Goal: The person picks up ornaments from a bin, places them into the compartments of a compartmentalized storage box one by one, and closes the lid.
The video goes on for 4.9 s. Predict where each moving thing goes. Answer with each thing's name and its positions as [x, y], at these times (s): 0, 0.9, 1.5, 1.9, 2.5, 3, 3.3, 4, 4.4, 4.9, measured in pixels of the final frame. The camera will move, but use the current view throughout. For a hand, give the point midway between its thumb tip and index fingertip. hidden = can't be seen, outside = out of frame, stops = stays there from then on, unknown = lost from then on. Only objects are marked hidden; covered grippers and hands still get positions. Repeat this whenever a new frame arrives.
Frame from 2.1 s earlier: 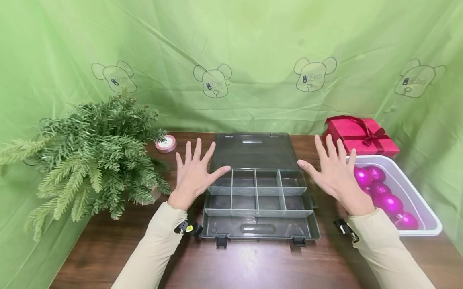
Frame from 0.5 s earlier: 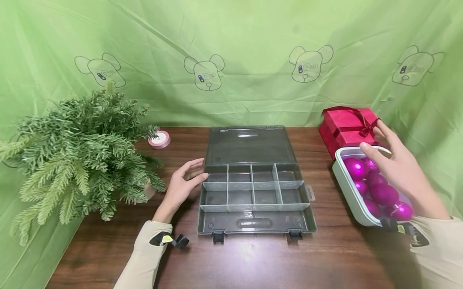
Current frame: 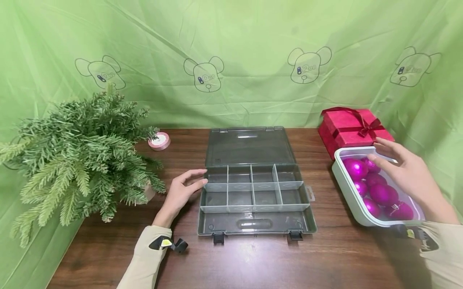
magenta ball ornament: [354, 169] [354, 169] [352, 167] [358, 166] [351, 154] [317, 146] [295, 145] [262, 148] [242, 157] [224, 163]
right hand: [374, 147] [361, 161] [358, 166] [364, 162] [360, 151] [324, 144] [299, 144] [263, 145] [240, 154] [221, 160]

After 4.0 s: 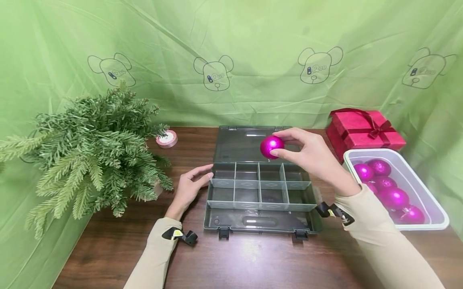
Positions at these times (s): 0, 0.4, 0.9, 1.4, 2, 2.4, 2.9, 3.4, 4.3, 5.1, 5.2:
magenta ball ornament: [272, 148] [251, 156] [233, 162] [226, 167] [226, 170] stops
right hand: [273, 144] [249, 153] [230, 159] [222, 164] [220, 168] [221, 170] [230, 166] [258, 153] [334, 147] [376, 157] [381, 159]

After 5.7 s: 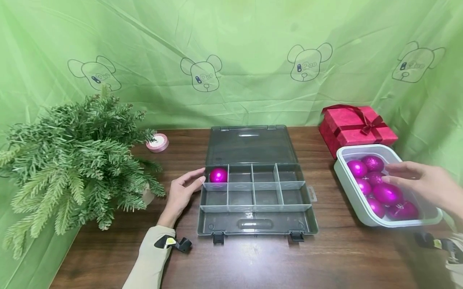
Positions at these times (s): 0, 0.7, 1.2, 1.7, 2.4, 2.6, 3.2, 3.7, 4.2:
magenta ball ornament: [388, 194] [388, 193] [389, 186] [381, 170] [350, 159] [338, 157] [301, 150] [274, 152] [251, 161]
right hand: [389, 173] [394, 187] [396, 180] [390, 167] [360, 155] [346, 153] [305, 146] [275, 147] [251, 158]

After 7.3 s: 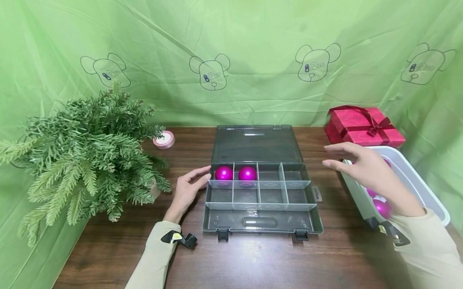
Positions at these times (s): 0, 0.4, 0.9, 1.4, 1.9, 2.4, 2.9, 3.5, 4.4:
magenta ball ornament: [371, 191] [371, 191] [371, 191] [371, 191] [370, 188] [369, 187] [372, 180] [376, 169] [334, 152]
right hand: [326, 156] [356, 160] [372, 174] [371, 183] [368, 187] [369, 188] [379, 177] [384, 167] [342, 150]

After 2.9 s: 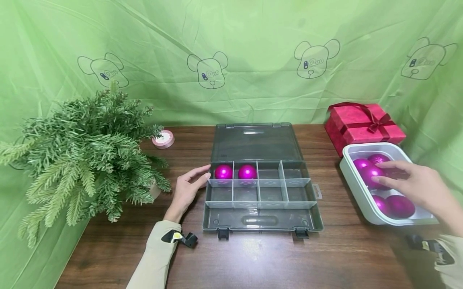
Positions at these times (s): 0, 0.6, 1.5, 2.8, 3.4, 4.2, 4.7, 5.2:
magenta ball ornament: [373, 177] [376, 166] [334, 149] [278, 155] [271, 166] [268, 171] stops
right hand: [380, 174] [384, 164] [342, 147] [279, 152] [274, 164] [272, 169] [291, 162] [326, 157]

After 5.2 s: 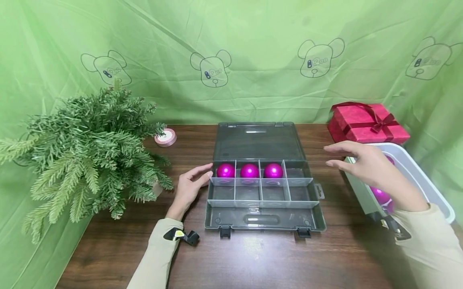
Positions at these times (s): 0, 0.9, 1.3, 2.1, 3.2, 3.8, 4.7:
magenta ball ornament: [381, 193] [381, 193] [381, 193] [377, 194] [385, 169] [364, 161] [313, 162]
right hand: [329, 157] [380, 176] [384, 187] [380, 194] [392, 170] [371, 160] [318, 161]

